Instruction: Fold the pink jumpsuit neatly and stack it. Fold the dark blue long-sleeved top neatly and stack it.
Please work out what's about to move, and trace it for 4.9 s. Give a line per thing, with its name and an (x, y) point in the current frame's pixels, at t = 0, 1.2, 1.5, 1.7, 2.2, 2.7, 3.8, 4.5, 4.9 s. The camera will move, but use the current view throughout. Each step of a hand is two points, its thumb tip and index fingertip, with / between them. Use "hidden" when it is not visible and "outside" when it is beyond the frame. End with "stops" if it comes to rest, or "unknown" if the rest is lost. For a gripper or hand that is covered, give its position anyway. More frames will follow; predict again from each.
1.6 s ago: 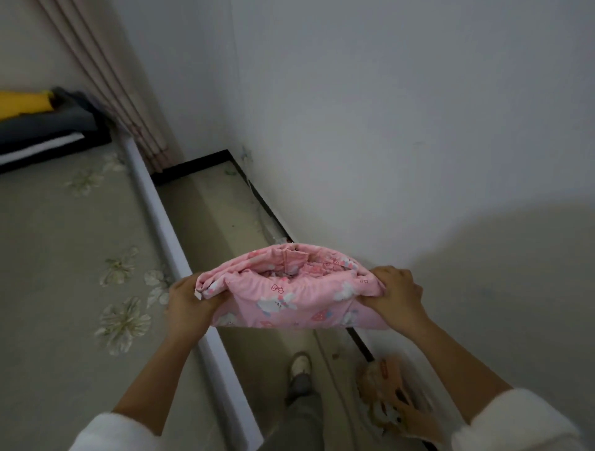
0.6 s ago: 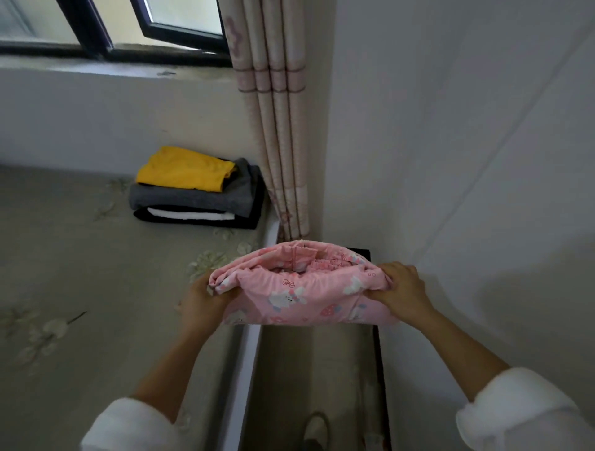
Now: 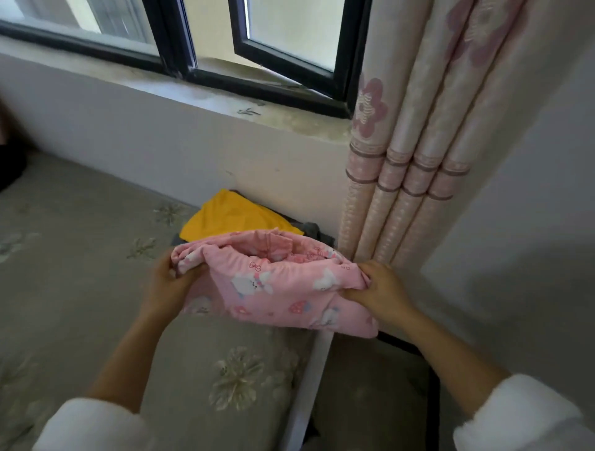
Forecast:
pink patterned jumpsuit: (274, 283) (241, 223) (243, 233) (243, 233) (247, 225) (247, 225) hidden hidden hidden
left hand: (213, 264)/(203, 252) (237, 209)/(220, 199) (241, 220)/(224, 211) (240, 215)/(222, 204) (228, 234)/(218, 225) (166, 417)/(155, 399) unknown
right hand: (335, 290)/(344, 280) (258, 224)/(256, 210) (263, 231)/(259, 219) (263, 231)/(260, 218) (265, 239)/(263, 225) (233, 374)/(222, 346) unknown

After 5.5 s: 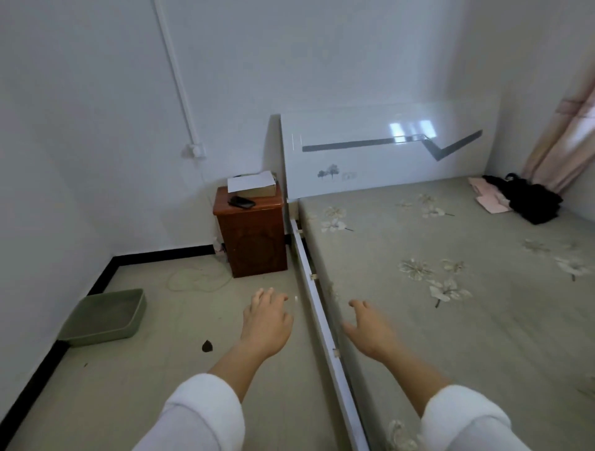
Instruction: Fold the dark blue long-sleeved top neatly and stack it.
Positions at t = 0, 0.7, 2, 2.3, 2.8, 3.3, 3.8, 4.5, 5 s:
dark blue long-sleeved top: (530, 198) (530, 198) (530, 198) (530, 198) (530, 198) (530, 198) (530, 198) (516, 208) (470, 204)
left hand: (287, 307)/(285, 291) (314, 202)/(316, 197) (387, 211)/(392, 209) (404, 218)/(408, 210) (415, 216)/(415, 208) (452, 215)/(451, 205) (456, 211)/(457, 206) (456, 212)/(455, 210) (435, 221)/(442, 217)
right hand: (344, 318)/(352, 302) (341, 219)/(353, 215) (397, 222)/(408, 225) (406, 228)/(421, 231) (429, 223)/(447, 227) (462, 223)/(484, 227) (494, 216)/(504, 216) (495, 213)/(498, 217) (438, 227)/(442, 230)

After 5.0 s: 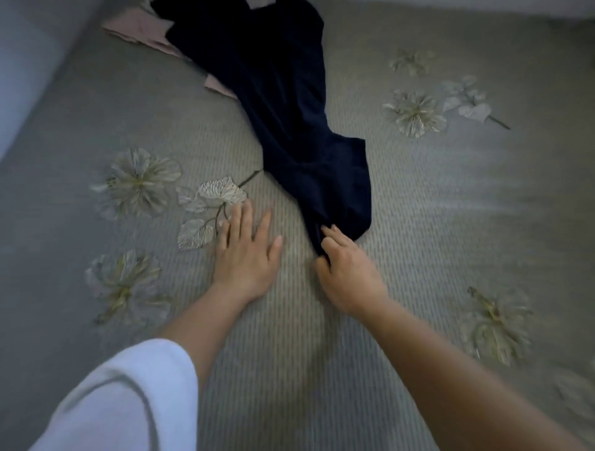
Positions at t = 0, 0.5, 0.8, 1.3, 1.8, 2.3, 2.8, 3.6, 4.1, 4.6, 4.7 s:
dark blue long-sleeved top: (290, 107) hidden hidden outside outside outside outside outside hidden hidden hidden
left hand: (276, 234)/(264, 203) outside outside outside outside outside outside outside unknown

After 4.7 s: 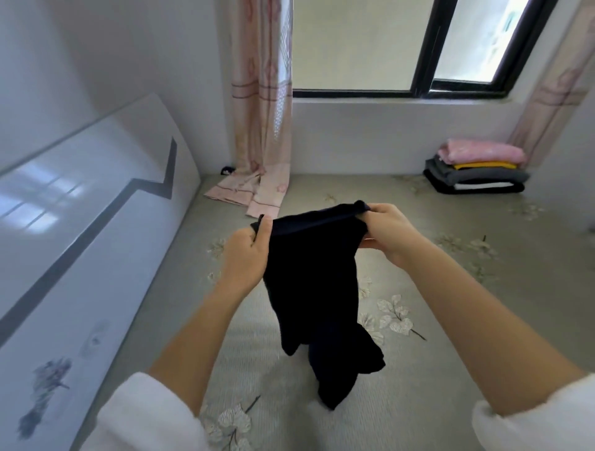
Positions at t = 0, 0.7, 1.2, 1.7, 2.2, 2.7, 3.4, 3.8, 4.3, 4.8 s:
dark blue long-sleeved top: (314, 288) (324, 278) (308, 284) (308, 217) (299, 316) (298, 341) (295, 351) (306, 346) (317, 343) (310, 341)
left hand: (269, 213)/(260, 251) (257, 208)/(244, 231) (190, 224)/(189, 228) (209, 204)/(216, 189) (215, 393)/(223, 369) (277, 437)/(279, 410) (359, 410)/(349, 391) (380, 411)/(365, 389) (390, 415)/(368, 382) (382, 408)/(364, 383)
right hand: (354, 217)/(341, 220) (415, 224)/(410, 218) (415, 228)/(417, 227) (411, 203)/(396, 196) (396, 362)/(391, 348) (334, 428)/(329, 405) (405, 358)/(411, 357) (393, 345)/(396, 342) (438, 361)/(431, 361) (368, 299)/(373, 309)

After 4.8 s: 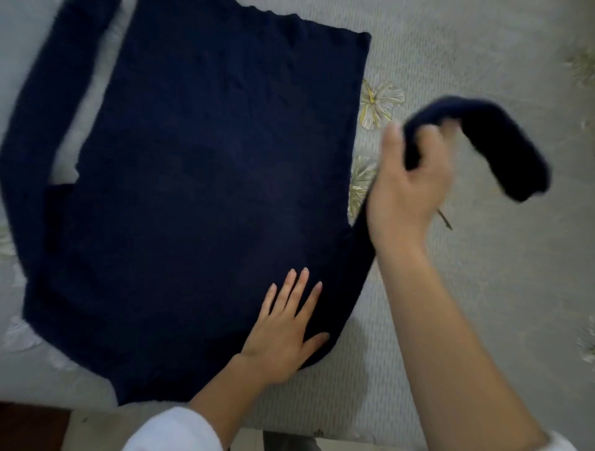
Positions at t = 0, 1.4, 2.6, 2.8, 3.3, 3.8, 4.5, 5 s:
dark blue long-sleeved top: (214, 191) (223, 184) (226, 185) (217, 181) (218, 186) (168, 176) (212, 196) (219, 202)
left hand: (330, 328)/(318, 278) (195, 43)/(184, 55) (59, 140)/(45, 109) outside outside (41, 214)/(41, 222) (116, 279)/(128, 254) (119, 261)/(112, 218)
right hand: (396, 125)/(399, 159) (262, 200)/(278, 175) (93, 225)/(99, 186) (89, 227)/(84, 184) (60, 233)/(56, 185) (116, 130)/(101, 157) (274, 148)/(301, 163) (304, 179)/(327, 164)

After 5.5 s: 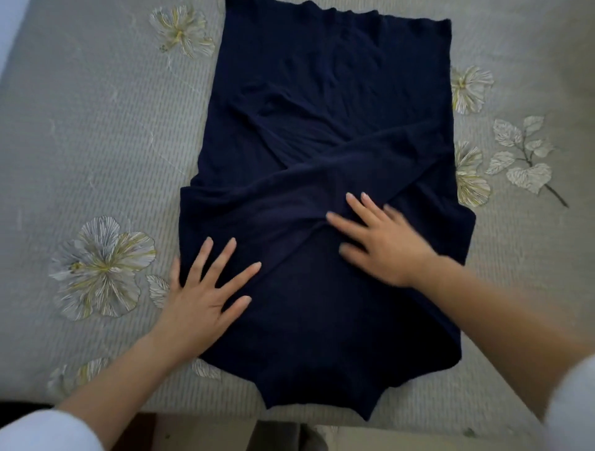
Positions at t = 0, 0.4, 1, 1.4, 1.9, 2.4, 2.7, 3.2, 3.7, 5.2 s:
dark blue long-sleeved top: (325, 205) (325, 205) (342, 240) (342, 269) (340, 196) (334, 182) (338, 179) (331, 226) (321, 225) (247, 208)
left hand: (248, 295)/(254, 261) (225, 385)/(229, 320) (260, 383)/(249, 400) (296, 394)/(291, 403) (299, 132)/(288, 138) (264, 162)/(243, 128) (233, 207)/(193, 192) (180, 255)/(158, 238) (452, 362)/(412, 302) (191, 278)/(216, 294)
right hand: (341, 238)/(331, 204) (456, 397)/(411, 328) (462, 387)/(425, 382) (487, 385)/(448, 387) (477, 169)/(444, 167) (400, 190)/(410, 161) (438, 214)/(468, 201) (448, 307)/(436, 291) (454, 238)/(441, 244) (248, 205)/(247, 168)

